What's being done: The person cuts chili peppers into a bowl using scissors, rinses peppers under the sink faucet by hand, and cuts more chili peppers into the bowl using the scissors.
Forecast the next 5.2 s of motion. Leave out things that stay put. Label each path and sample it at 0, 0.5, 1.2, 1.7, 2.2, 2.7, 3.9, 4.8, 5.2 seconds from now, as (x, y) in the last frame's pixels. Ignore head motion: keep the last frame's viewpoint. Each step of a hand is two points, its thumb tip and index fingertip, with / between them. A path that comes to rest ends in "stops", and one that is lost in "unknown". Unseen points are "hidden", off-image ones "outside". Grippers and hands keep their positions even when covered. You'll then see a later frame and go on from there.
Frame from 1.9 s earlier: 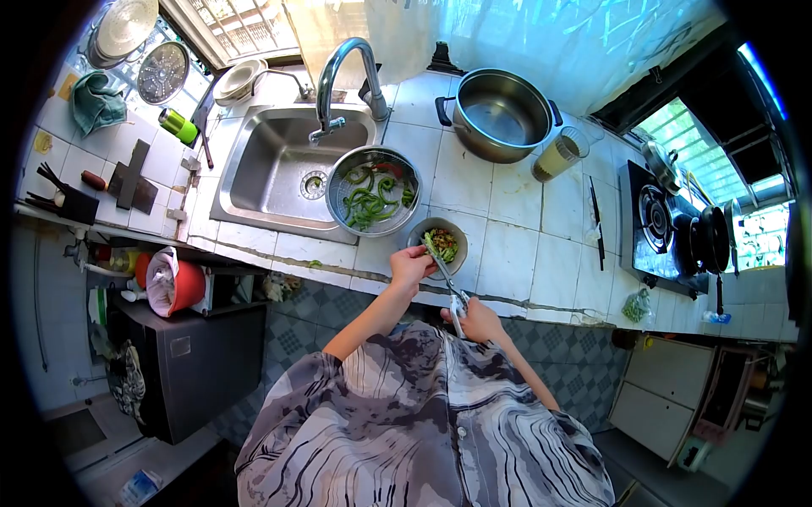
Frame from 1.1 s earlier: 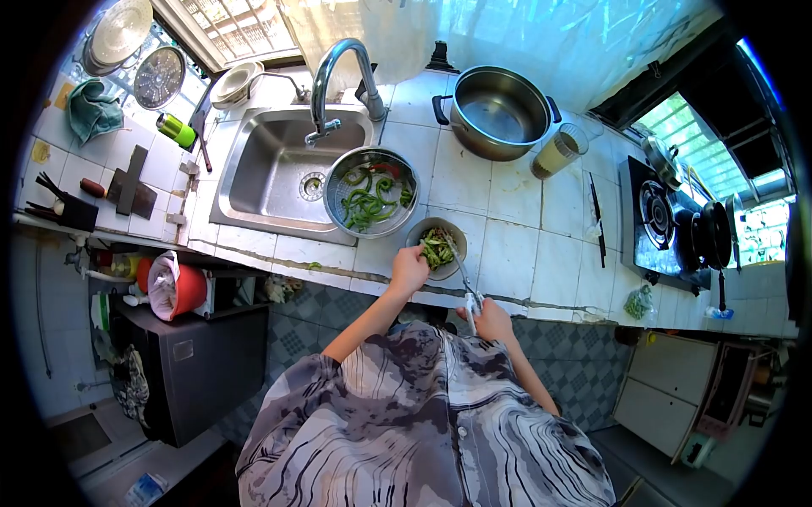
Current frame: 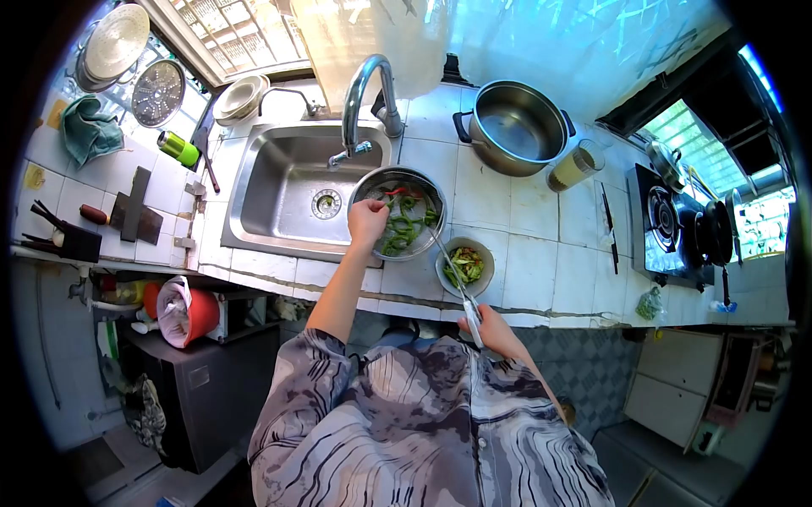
white-handled kitchen scissors: (466, 299) (419, 268) (441, 287) (475, 311) (481, 319) stops
green chili pepper: (384, 207) (394, 238) (417, 246) (461, 278) (468, 288) (462, 279) stops
left hand: (385, 210)/(381, 207) (386, 232)/(387, 229) (412, 244)/(410, 237) (456, 274)/(457, 266) (466, 285)/(466, 280) (460, 279)/(462, 274) stops
right hand: (458, 320)/(472, 317) (412, 284)/(429, 285) (433, 300)/(442, 310) (469, 325)/(478, 332) (477, 336)/(485, 338) (478, 338)/(488, 339) stops

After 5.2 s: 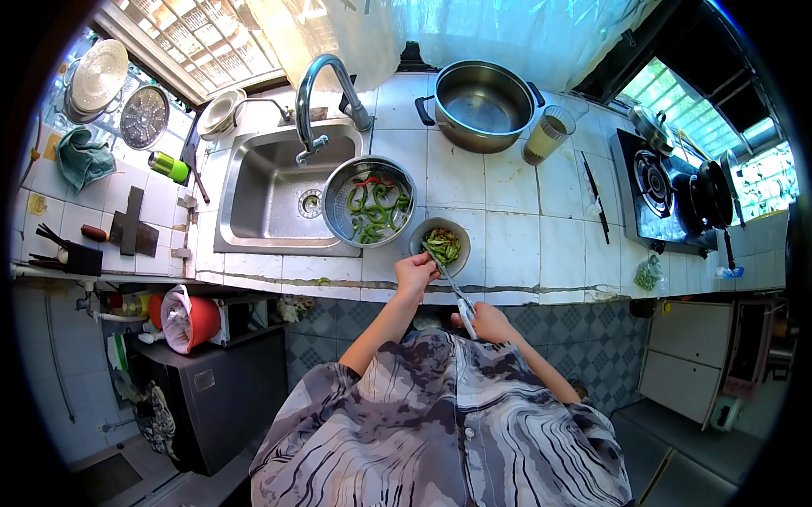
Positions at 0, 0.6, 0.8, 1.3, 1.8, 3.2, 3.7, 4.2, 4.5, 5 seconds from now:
white-handled kitchen scissors: (458, 294) (461, 295) (461, 295) (482, 280) (475, 280) (377, 269) (436, 285) (459, 291) stops
curled yellow-green chili pepper: hidden hidden hidden hidden (356, 191) (347, 207) (424, 258) (443, 264) stops
left hand: (434, 261)/(436, 255) (435, 261)/(435, 253) (435, 262)/(435, 253) (420, 244)/(420, 240) (352, 201)/(352, 200) (345, 215)/(348, 211) (422, 265)/(425, 260) (439, 268)/(440, 263) stops
right hand: (453, 319)/(472, 321) (456, 319)/(479, 318) (457, 320)/(483, 317) (478, 309)/(504, 301) (471, 311)/(492, 304) (368, 281)/(377, 295) (427, 297)/(426, 310) (453, 303)/(453, 317) (456, 305)/(458, 319) (459, 302)/(463, 321)

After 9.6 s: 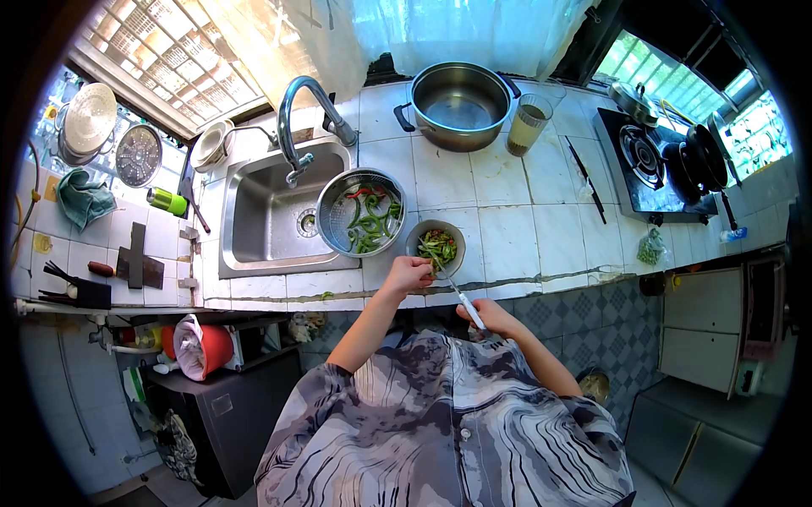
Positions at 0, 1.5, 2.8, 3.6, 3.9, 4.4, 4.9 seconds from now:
white-handled kitchen scissors: (459, 293) (464, 296) (461, 293) (460, 297) (463, 288) (458, 286) (443, 284)
left hand: (431, 266)/(434, 265) (431, 266)/(433, 265) (432, 260)/(432, 258) (432, 260)/(420, 246) (424, 249)/(419, 253) (359, 214)/(353, 210) (364, 201)/(363, 200)
right hand: (457, 310)/(466, 321) (461, 311)/(470, 320) (457, 311)/(467, 317) (456, 312)/(467, 320) (456, 306)/(466, 312) (447, 301)/(455, 310) (431, 298)/(445, 311)

